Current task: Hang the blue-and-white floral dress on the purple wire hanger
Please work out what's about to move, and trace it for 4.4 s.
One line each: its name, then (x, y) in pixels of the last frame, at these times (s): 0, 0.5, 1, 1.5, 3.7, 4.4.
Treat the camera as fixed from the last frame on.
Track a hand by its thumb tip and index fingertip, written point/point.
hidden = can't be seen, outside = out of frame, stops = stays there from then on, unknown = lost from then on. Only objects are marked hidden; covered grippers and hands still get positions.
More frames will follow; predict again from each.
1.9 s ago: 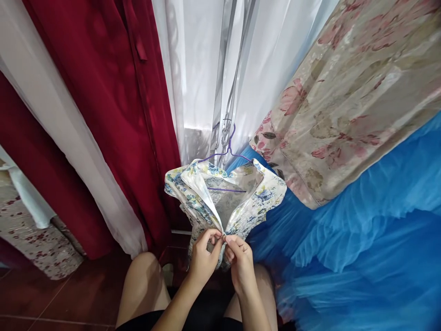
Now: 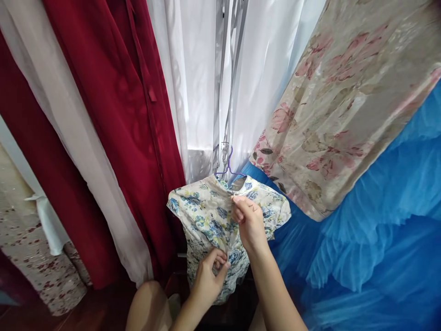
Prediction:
blue-and-white floral dress: (219, 230) (222, 234) (220, 234) (242, 251) (241, 286) (212, 238)
purple wire hanger: (227, 174) (227, 174) (227, 174) (227, 174) (227, 174) (231, 187)
left hand: (228, 261)/(226, 263) (223, 182)/(226, 185) (171, 195)/(170, 200) unknown
right hand: (236, 197)/(232, 200) (230, 201)/(232, 209) (223, 226)/(225, 234) (253, 240)/(244, 240) (267, 243)/(273, 244) (233, 203)/(239, 211)

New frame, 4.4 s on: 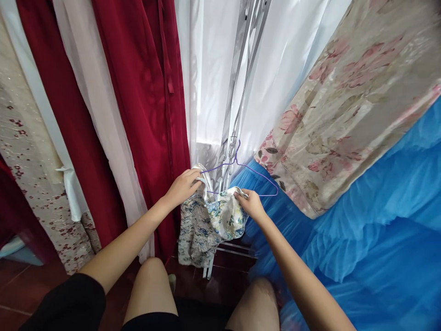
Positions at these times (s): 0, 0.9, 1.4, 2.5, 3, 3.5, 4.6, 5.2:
blue-and-white floral dress: (212, 221) (232, 219) (220, 225) hidden hidden (208, 221) (221, 220) (214, 216)
purple wire hanger: (236, 175) (229, 167) (226, 166) hidden hidden (224, 165) stops
left hand: (201, 181)/(204, 181) (189, 169)/(191, 171) (183, 174)/(181, 169) unknown
right hand: (235, 193)/(239, 201) (268, 191)/(269, 202) (267, 197)/(257, 199) (271, 272)/(241, 248) unknown

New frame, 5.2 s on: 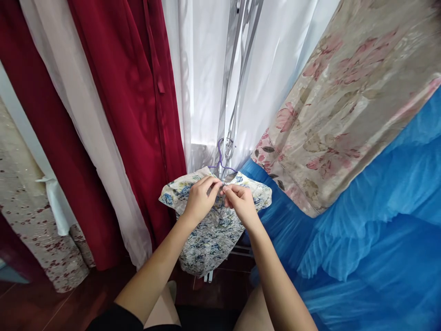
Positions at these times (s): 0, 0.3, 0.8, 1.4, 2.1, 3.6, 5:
blue-and-white floral dress: (214, 222) (208, 215) (220, 227) (232, 250) (242, 271) (228, 233) (206, 225)
left hand: (222, 183)/(224, 186) (187, 166)/(189, 168) (177, 198)/(177, 199) (223, 216)/(225, 219) (204, 258)/(195, 268) (199, 230)/(194, 233) (170, 181)/(171, 183)
right hand: (223, 187)/(221, 195) (216, 199)/(217, 209) (221, 219)/(219, 227) (239, 245)/(238, 247) (264, 237)/(262, 233) (245, 176)/(248, 180) (245, 185)/(244, 191)

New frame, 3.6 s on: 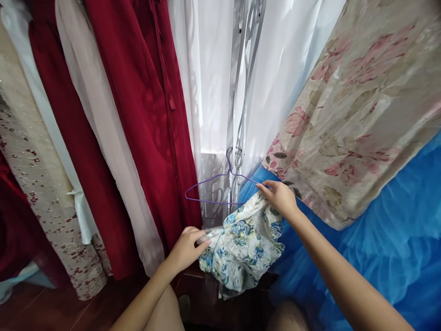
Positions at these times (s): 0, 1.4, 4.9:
blue-and-white floral dress: (241, 246) (217, 237) hidden
left hand: (210, 242)/(205, 245) (181, 191)/(182, 193) unknown
right hand: (256, 184)/(259, 188) (256, 194)/(256, 201) unknown

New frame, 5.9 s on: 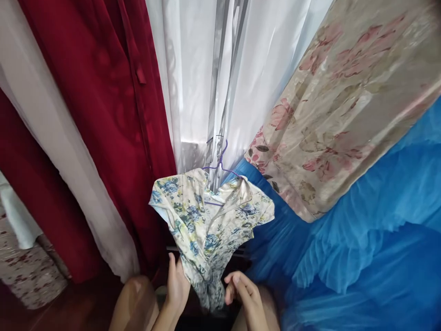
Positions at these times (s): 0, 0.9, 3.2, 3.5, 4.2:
blue-and-white floral dress: hidden (217, 230) (232, 273) (227, 288) (194, 234)
right hand: (234, 274)/(225, 284) (221, 256)/(218, 273) (243, 240)/(224, 236) (247, 281)/(235, 264) (230, 198)/(229, 205)

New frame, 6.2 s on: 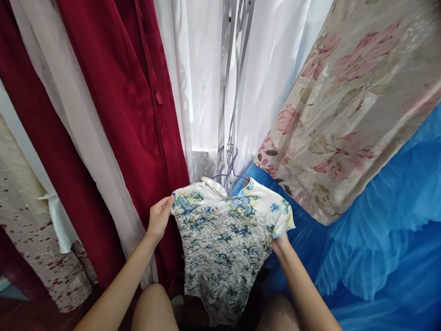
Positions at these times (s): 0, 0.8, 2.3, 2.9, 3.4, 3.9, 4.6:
blue-and-white floral dress: (226, 241) (232, 231) hidden hidden (216, 240) (210, 244) (220, 233)
purple wire hanger: (231, 177) (243, 166) hidden hidden (222, 181) stops
left hand: (174, 199)/(177, 199) (173, 206)/(166, 205) unknown
right hand: (280, 206)/(264, 202) (305, 195)/(300, 201) unknown

